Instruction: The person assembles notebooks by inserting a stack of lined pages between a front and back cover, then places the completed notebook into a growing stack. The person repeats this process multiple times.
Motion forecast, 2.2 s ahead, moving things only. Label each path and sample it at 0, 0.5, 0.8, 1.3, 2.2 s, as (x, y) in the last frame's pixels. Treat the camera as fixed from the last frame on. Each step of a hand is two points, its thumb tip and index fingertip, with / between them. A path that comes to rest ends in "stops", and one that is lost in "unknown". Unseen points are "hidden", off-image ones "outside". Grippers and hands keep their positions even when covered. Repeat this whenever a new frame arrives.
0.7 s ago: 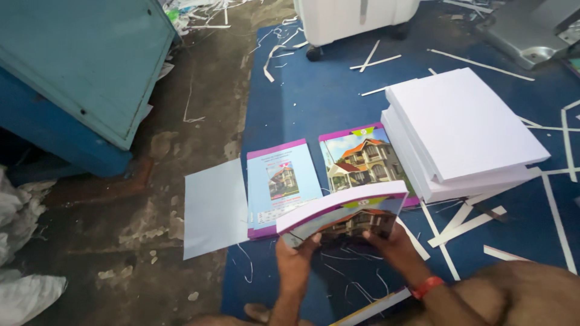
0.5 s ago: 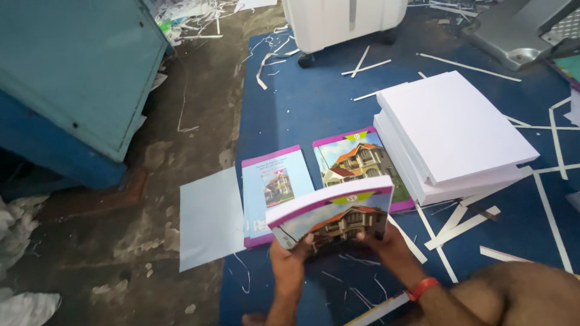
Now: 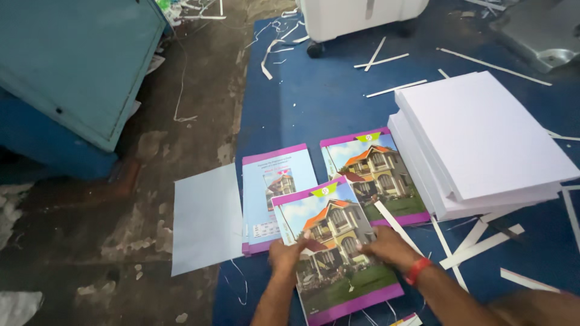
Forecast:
left hand: (308, 236)/(301, 237) (286, 209)/(276, 214) (284, 206)/(267, 211) (279, 263)/(296, 264) (233, 225)/(210, 231)
right hand: (358, 244)/(364, 244) (357, 192)/(352, 191) (352, 194)/(352, 191) (376, 248)/(383, 249) (397, 239)/(404, 234)

